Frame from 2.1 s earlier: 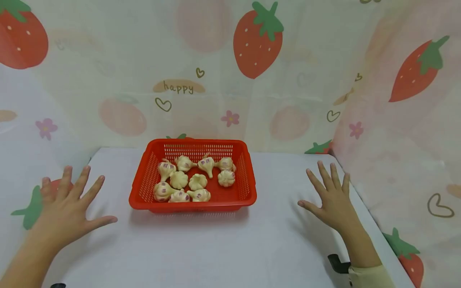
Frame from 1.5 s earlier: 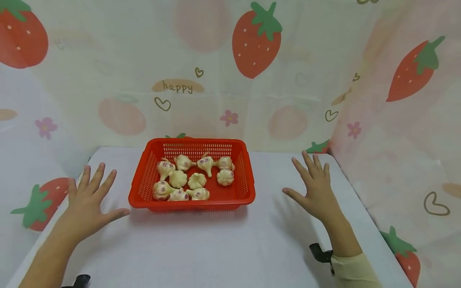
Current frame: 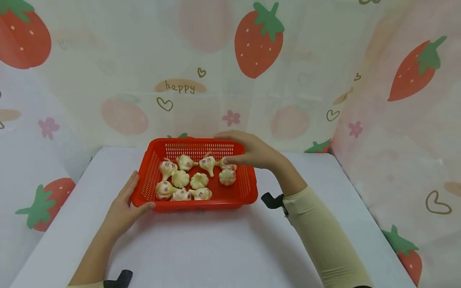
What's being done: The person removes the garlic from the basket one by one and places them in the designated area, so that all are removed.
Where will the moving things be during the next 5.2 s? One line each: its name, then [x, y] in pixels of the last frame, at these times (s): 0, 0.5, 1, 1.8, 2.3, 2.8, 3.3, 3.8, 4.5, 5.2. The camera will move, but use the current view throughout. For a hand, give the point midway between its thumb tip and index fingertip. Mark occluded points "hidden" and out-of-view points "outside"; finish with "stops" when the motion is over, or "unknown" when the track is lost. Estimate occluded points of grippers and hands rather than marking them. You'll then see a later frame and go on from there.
white garlic bulb: [199, 181] [199, 181] [199, 181] [199, 181] [199, 179] [202, 165] [216, 153] [242, 142] [261, 150] [260, 163]
right hand: [217, 150] [200, 150] [195, 161] [195, 173] [195, 172] [198, 156] [214, 144] [240, 134] [259, 142] [259, 154]

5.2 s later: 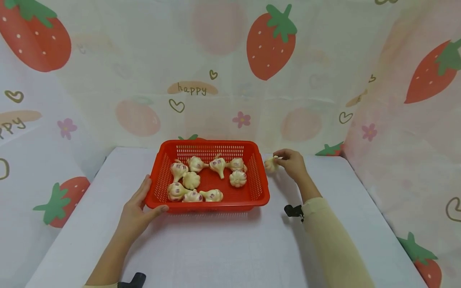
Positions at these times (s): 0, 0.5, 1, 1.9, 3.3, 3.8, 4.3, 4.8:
right hand: [269, 156] [267, 159] [270, 155] [256, 135] [194, 146] [185, 157] [183, 167] [184, 174]

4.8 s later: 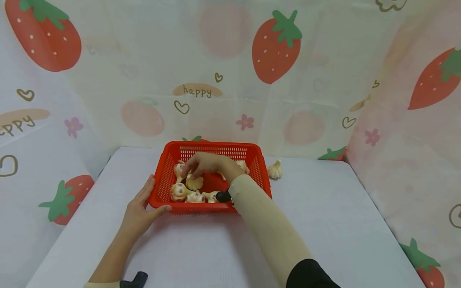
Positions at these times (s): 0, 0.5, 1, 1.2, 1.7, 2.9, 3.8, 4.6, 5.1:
white garlic bulb: [194, 182] [195, 182] [196, 170] [199, 167] [218, 163] [273, 160] [293, 162] [294, 167] [292, 170]
right hand: [187, 175] [189, 175] [192, 162] [196, 158] [215, 154] [272, 153] [289, 155] [288, 160] [286, 162]

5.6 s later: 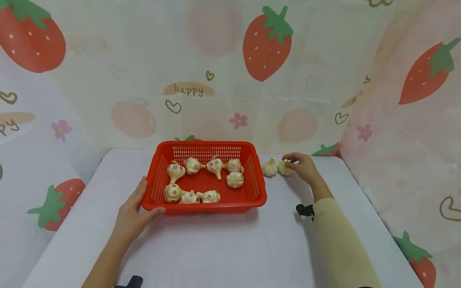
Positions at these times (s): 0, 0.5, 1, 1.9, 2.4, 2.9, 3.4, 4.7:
right hand: [277, 160] [279, 157] [275, 154] [239, 157] [215, 162] [201, 171] [199, 180] [201, 192]

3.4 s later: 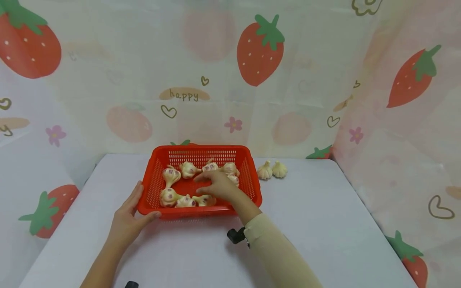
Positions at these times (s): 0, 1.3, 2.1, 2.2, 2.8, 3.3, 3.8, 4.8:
white garlic bulb: [207, 201] [207, 200] [205, 198] [205, 196] [214, 193] [234, 193] [258, 192] [304, 179]
right hand: [195, 184] [197, 196] [197, 187] [197, 185] [210, 181] [233, 183] [257, 181] [303, 171]

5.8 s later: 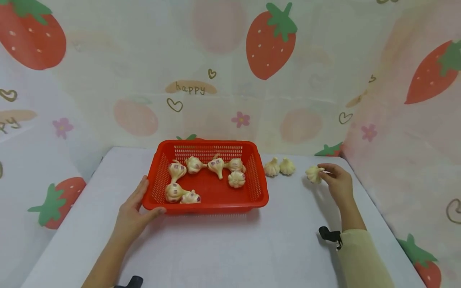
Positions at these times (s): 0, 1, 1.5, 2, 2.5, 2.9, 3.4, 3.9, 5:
white garlic bulb: [314, 174] [305, 168] [305, 169] [306, 169] [306, 168] [303, 166] stops
right hand: [310, 167] [301, 160] [299, 161] [302, 161] [302, 158] [299, 158] [299, 151] [280, 131] [208, 135]

